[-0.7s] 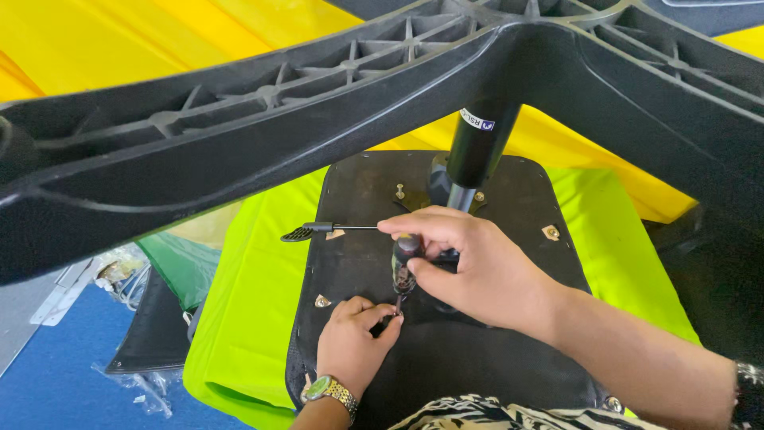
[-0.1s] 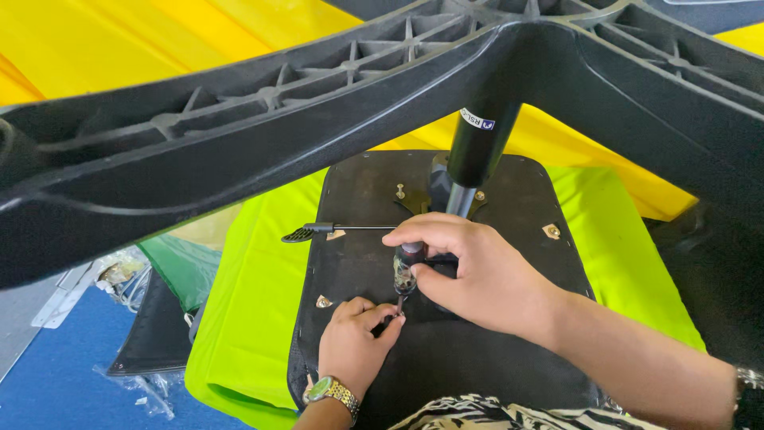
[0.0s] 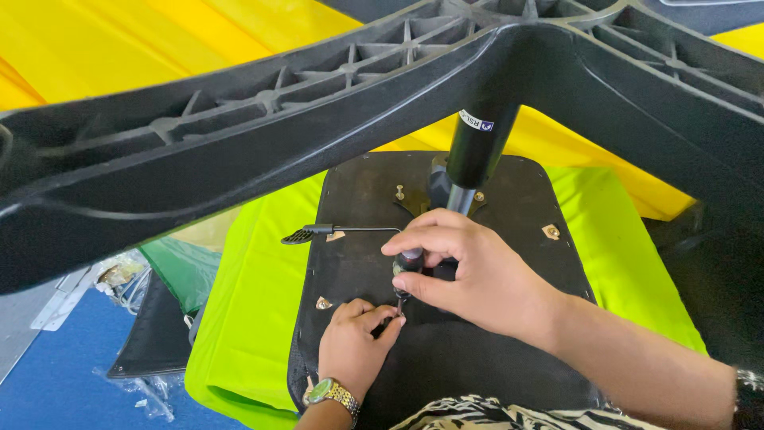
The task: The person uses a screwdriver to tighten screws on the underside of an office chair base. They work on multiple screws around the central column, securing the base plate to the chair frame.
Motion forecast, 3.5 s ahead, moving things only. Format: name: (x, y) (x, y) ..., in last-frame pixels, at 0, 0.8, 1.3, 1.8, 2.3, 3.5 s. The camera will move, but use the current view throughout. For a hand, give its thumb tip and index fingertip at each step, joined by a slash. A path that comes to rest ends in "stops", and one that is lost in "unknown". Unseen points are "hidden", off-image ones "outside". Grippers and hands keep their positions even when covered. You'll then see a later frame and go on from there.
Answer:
right hand: (405, 287)/(392, 256) (417, 274)/(392, 242) (410, 275)/(391, 243) (407, 283)/(390, 251) (405, 286)/(392, 258) (415, 274)/(392, 248)

